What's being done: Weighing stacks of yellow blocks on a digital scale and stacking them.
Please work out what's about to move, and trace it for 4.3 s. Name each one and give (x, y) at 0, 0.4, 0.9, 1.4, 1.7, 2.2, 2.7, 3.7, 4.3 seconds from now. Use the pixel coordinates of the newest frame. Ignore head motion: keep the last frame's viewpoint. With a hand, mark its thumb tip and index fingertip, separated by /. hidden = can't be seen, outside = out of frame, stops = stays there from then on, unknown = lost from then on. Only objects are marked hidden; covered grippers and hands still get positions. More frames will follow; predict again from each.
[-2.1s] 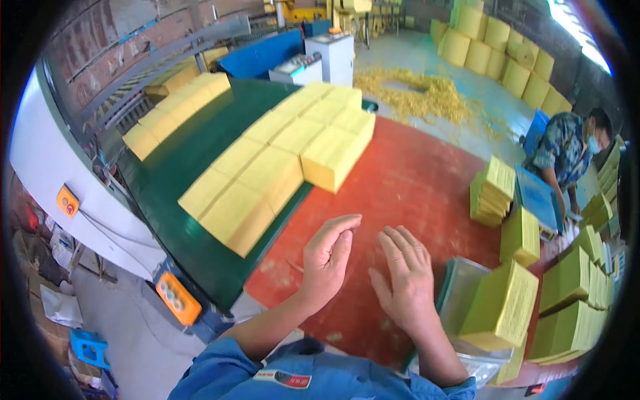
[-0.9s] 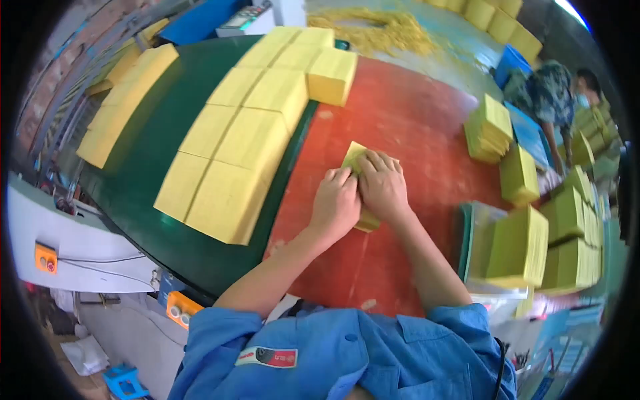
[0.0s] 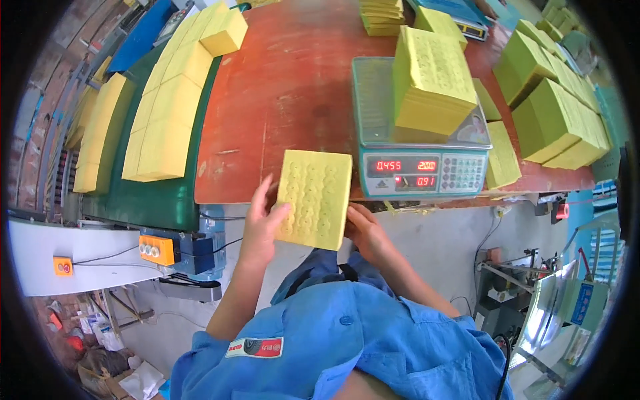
yellow paper block: (432, 82) (432, 82) (432, 82) (432, 82) (432, 82) (432, 82) (432, 82) (432, 82) (430, 109)
yellow paper block: (314, 199) (286, 201) (264, 200) (253, 196) (247, 194) (379, 46) (446, 36) (437, 36) (446, 41)
left hand: (288, 209)/(278, 181) (259, 242)/(281, 238) (234, 231)/(250, 222) (226, 214)/(242, 201) (221, 212)/(235, 199) (303, 75)/(310, 47) outside/(421, 17) (385, 1)/(395, 22) (397, 57)/(406, 55)
right hand: (349, 209)/(339, 205) (313, 223)/(307, 218) (301, 229)/(292, 216) (296, 220)/(287, 221) (291, 232)/(279, 219) (461, 83)/(436, 73) (480, 61)/(463, 60) (475, 73)/(459, 67) (478, 79)/(455, 72)

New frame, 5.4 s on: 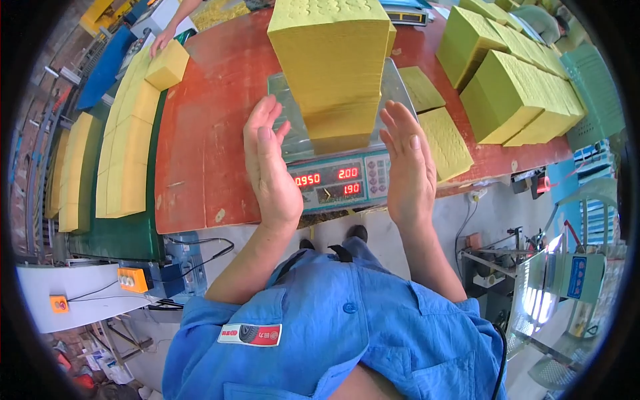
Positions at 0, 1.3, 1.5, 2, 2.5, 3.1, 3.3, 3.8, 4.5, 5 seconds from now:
thin sheaf of yellow embossed paper: hidden outside outside outside (333, 9) (395, 124) (451, 147) (439, 143) (432, 143) (446, 143)
left hand: (260, 130)/(269, 98) (299, 43)/(302, 16) (304, 41)/(308, 21) (306, 27)/(306, 16) (303, 64)/(307, 35) (349, 167)/(359, 158) (424, 175)/(427, 177) (434, 175)/(424, 164) (428, 186)/(424, 158) (430, 182)/(430, 166)
right hand: (414, 135)/(397, 105) (387, 51)/(387, 19) (378, 41)/(377, 18) (377, 19)/(374, 11) (405, 48)/(403, 32) (432, 173)/(435, 147) (469, 175)/(466, 158) (462, 155)/(457, 142) (455, 158)/(454, 147) (471, 152)/(471, 134)

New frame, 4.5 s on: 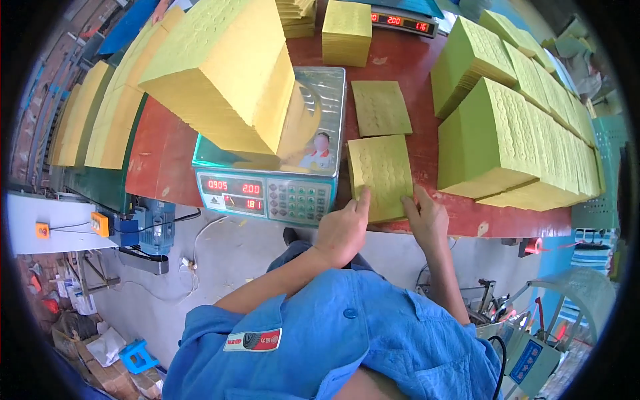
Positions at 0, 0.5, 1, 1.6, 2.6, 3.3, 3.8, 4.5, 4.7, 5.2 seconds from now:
yellow paper block: (254, 126) (254, 126) (254, 126) (254, 126) (256, 139) (266, 159) (347, 259) hidden hidden hidden
yellow paper block: (218, 62) (218, 62) (218, 62) (218, 62) (234, 61) (236, 99) (309, 233) (502, 284) (490, 275) (546, 275)
left hand: (357, 223)/(363, 191) (347, 222)/(353, 205) (205, 222)/(205, 216) (189, 203)/(189, 198) (194, 38)/(235, 41) (186, 66)/(225, 73) (241, 216)/(293, 191) (477, 276)/(474, 243) (485, 277)/(486, 236) (530, 267)/(531, 245)
right hand: (405, 201)/(412, 187) (415, 203)/(425, 182) (305, 219)/(303, 202) (277, 219)/(275, 203) (300, 100)/(300, 90) (294, 170)/(286, 169) (369, 250)/(366, 224) unknown

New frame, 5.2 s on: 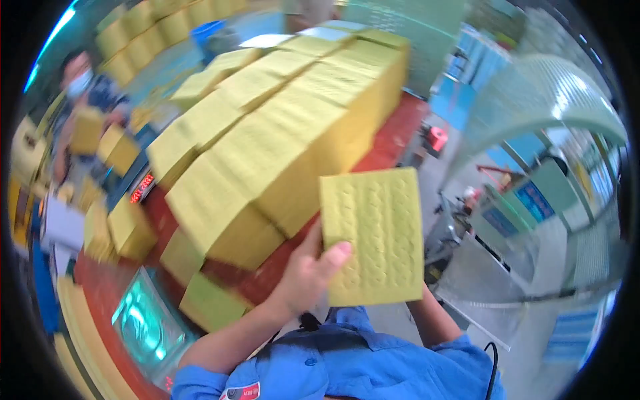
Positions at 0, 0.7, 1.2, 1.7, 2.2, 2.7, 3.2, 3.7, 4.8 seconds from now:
yellow paper block: hidden (412, 175) (416, 145) (420, 127) (417, 114) (422, 104) stops
yellow paper block: (372, 236) (424, 124) (427, 101) (429, 86) (428, 80) stops
left hand: (354, 248)/(351, 220) (417, 119)/(409, 111) (420, 107)/(432, 92) (425, 98)/(434, 83) (423, 89)/(431, 72) (427, 94)/(428, 83) (271, 219)/(253, 195) outside (120, 383)/(111, 379)

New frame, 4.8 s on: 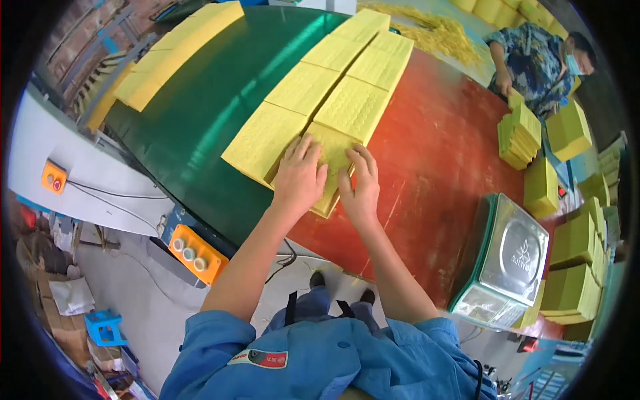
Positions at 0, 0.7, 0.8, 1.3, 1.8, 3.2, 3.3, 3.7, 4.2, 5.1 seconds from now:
yellow paper block: (328, 168) (409, 282) (418, 291) (423, 308) (555, 275) (535, 250) stops
yellow paper block: (353, 108) (353, 108) (353, 108) (353, 108) (353, 108) (352, 115) (351, 119) (381, 164) (408, 274) (377, 282)
left hand: (322, 168)/(316, 145) (401, 288)/(406, 262) (408, 298)/(415, 272) (411, 315)/(416, 286) (530, 265)/(533, 264) (341, 109)/(336, 96) (344, 114)/(335, 98) (374, 167)/(365, 140) (381, 294)/(368, 271) (320, 284)/(337, 267)
right hand: (345, 171)/(352, 151) (420, 297)/(436, 278) (420, 317)/(431, 298) (434, 331)/(427, 317) (544, 316)/(567, 296) (356, 103)/(360, 84) (355, 107)/(358, 90) (388, 156)/(394, 137) (426, 270)/(437, 241) (404, 289)/(411, 286)

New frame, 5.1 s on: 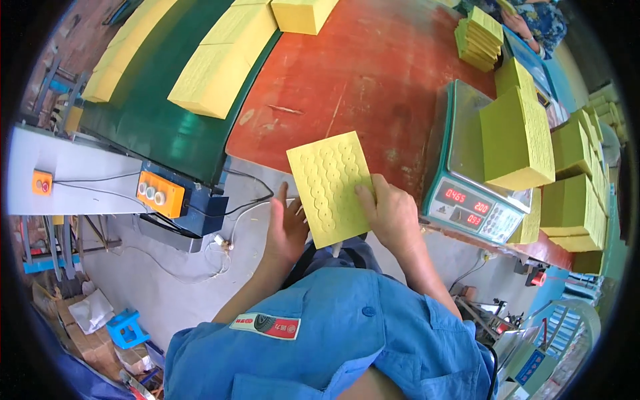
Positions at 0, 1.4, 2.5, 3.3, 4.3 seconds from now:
yellow paper block: (517, 140) (517, 140) (512, 175) (507, 159) (512, 160)
yellow paper block: (333, 188) (530, 97) (494, 97) (501, 84) (492, 93)
left hand: (270, 195)/(294, 183) (590, 112)/(569, 95) (512, 116)/(503, 101) (503, 105)/(497, 92) (461, 191)/(464, 160)
right hand: (362, 190)/(372, 189) (574, 150)/(560, 134) (551, 154)/(537, 133) (551, 162)/(535, 136) (539, 244)/(534, 213)

